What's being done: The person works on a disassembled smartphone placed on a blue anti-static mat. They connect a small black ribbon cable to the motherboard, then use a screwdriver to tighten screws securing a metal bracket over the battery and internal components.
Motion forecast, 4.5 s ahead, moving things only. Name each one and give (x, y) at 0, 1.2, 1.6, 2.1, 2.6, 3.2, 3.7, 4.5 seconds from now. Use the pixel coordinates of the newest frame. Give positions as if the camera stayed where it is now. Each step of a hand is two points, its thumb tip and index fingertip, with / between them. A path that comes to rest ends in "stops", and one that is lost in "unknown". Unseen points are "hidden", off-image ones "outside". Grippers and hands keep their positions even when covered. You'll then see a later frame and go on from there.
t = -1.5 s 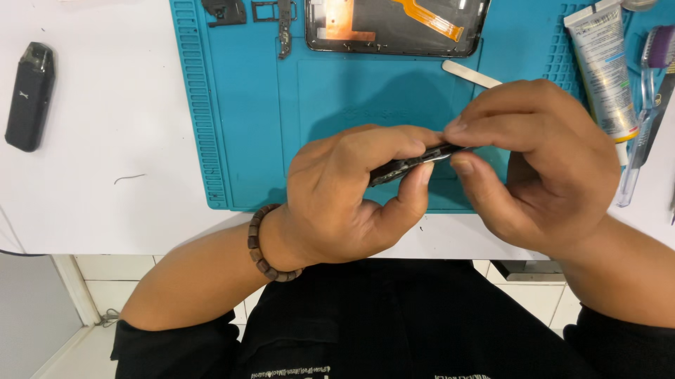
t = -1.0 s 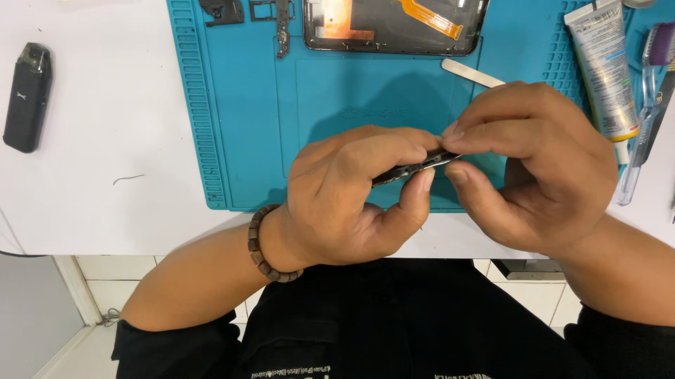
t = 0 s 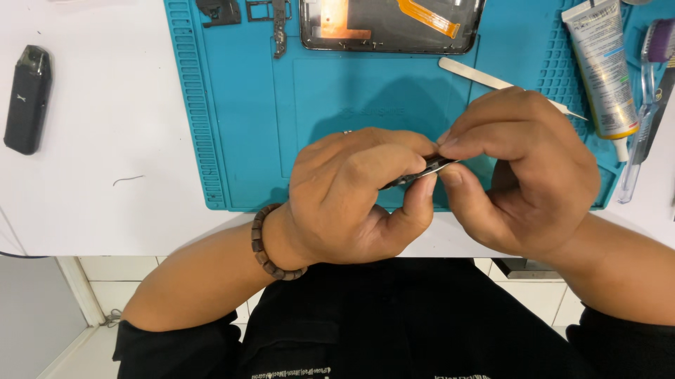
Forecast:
opened smartphone with exposed motherboard and battery: (428, 168) (433, 154) (435, 153) (436, 158) (437, 159) (438, 161) (423, 164) (424, 163)
left hand: (430, 175)/(419, 158) (425, 164)/(420, 144) (425, 163)/(421, 149) (425, 168)/(424, 159) (423, 173)/(426, 162) (418, 172)/(425, 163) (420, 166)/(416, 158) (420, 162)/(417, 157)
right hand: (444, 161)/(452, 146) (452, 145)/(452, 134) (452, 145)/(450, 137) (447, 154)/(453, 144) (443, 159)/(452, 147) (442, 166)/(454, 148) (440, 162)/(454, 150) (436, 163)/(450, 151)

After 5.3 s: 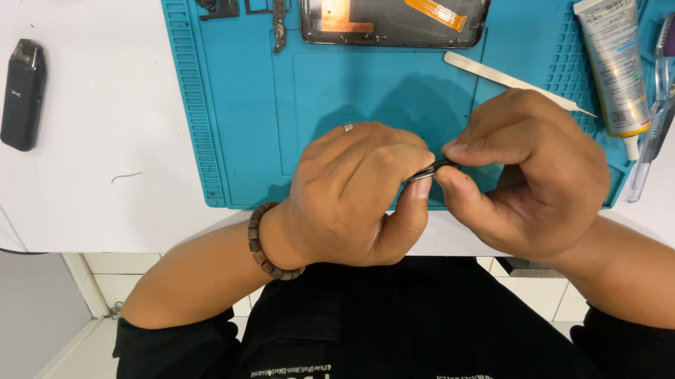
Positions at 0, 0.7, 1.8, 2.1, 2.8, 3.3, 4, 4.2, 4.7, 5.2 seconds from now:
opened smartphone with exposed motherboard and battery: (431, 169) (430, 163) (433, 157) (433, 158) (435, 161) (438, 163) (439, 166) (445, 170) (445, 174) (439, 167)
left hand: (419, 178)/(423, 163) (418, 172)/(424, 158) (427, 164)/(430, 153) (427, 167)/(431, 152) (428, 169)/(430, 158) (430, 171)/(432, 159) (432, 176)/(433, 159) (432, 182)/(436, 170) (431, 185)/(437, 173) (430, 175)/(435, 161)
right hand: (437, 170)/(458, 154) (437, 161)/(457, 148) (466, 150)/(462, 143) (463, 152)/(462, 143) (458, 158)/(465, 146) (458, 165)/(467, 151) (454, 170)/(465, 153) (459, 177)/(470, 164) (458, 182)/(467, 164) (457, 175)/(464, 150)

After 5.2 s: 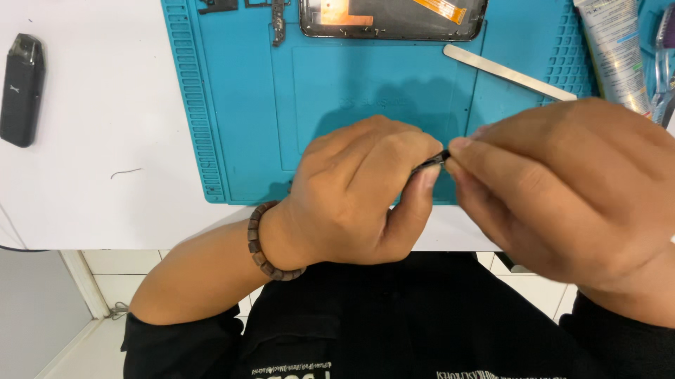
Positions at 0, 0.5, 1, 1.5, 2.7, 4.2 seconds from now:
opened smartphone with exposed motherboard and battery: (436, 160) (416, 137) (390, 102) (384, 121) (405, 133) (418, 139)
left hand: (427, 168)/(432, 154) (387, 103)/(394, 83) (388, 102)/(342, 14) (389, 113)/(356, 27) (415, 147)/(394, 72) (420, 158)/(406, 104)
right hand: (454, 168)/(461, 144) (458, 127)/(449, 105) (465, 116)/(445, 109) (444, 133)/(442, 142) (459, 119)/(464, 121) (462, 122)/(469, 127)

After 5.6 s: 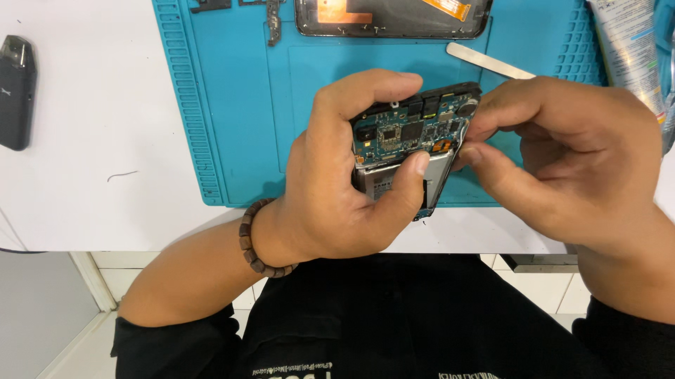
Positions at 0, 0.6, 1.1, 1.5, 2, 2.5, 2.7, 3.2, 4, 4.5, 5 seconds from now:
opened smartphone with exposed motherboard and battery: (413, 145) (412, 146) (413, 144) (413, 146) (415, 147) (416, 150) (416, 149) (406, 140) (406, 138) (400, 134) (397, 132)
left hand: (419, 159)/(400, 83) (418, 158)/(399, 83) (418, 160)/(399, 85) (420, 161)/(400, 90) (421, 162)/(405, 96) (422, 163)/(409, 104) (420, 162)/(410, 103) (415, 150)/(397, 75) (416, 153)/(394, 82) (413, 148)/(389, 74) (410, 143)/(383, 71)
right hand: (464, 140)/(474, 134) (461, 143)/(472, 135) (462, 136)/(470, 134) (462, 135)/(470, 132) (460, 134)/(468, 138) (460, 136)/(466, 143) (460, 135)/(467, 139) (459, 133)/(462, 128) (451, 136)/(460, 125) (446, 142)/(455, 120) (445, 144)/(457, 121)

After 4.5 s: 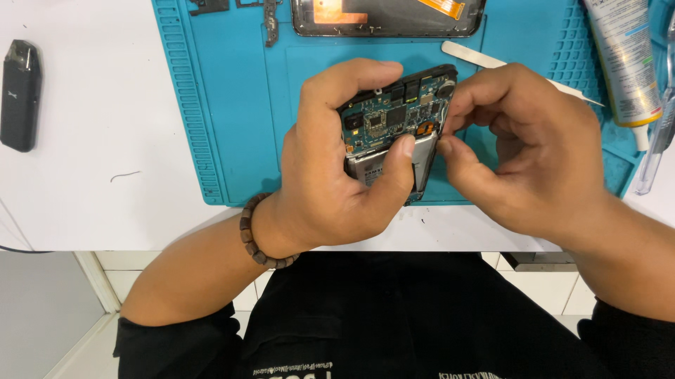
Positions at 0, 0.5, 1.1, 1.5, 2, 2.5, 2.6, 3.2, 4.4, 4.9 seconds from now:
opened smartphone with exposed motherboard and battery: (395, 131) (392, 129) (385, 128) (382, 126) (375, 123) (368, 125) (367, 127) (368, 124) (356, 119) (356, 115)
left hand: (407, 143)/(382, 71) (404, 139)/(376, 67) (397, 136)/(364, 60) (393, 129)/(362, 53) (389, 124)/(352, 48) (378, 116)/(339, 37) (377, 116)/(337, 37) (378, 116)/(339, 37) (362, 105)/(312, 29) (363, 102)/(313, 18)
right hand: (442, 138)/(450, 117) (441, 141)/(452, 117) (438, 150)/(440, 116) (436, 152)/(436, 115) (430, 156)/(427, 103) (428, 160)/(426, 118) (430, 164)/(427, 123) (429, 163)/(425, 117) (426, 172)/(418, 116) (430, 168)/(419, 112)

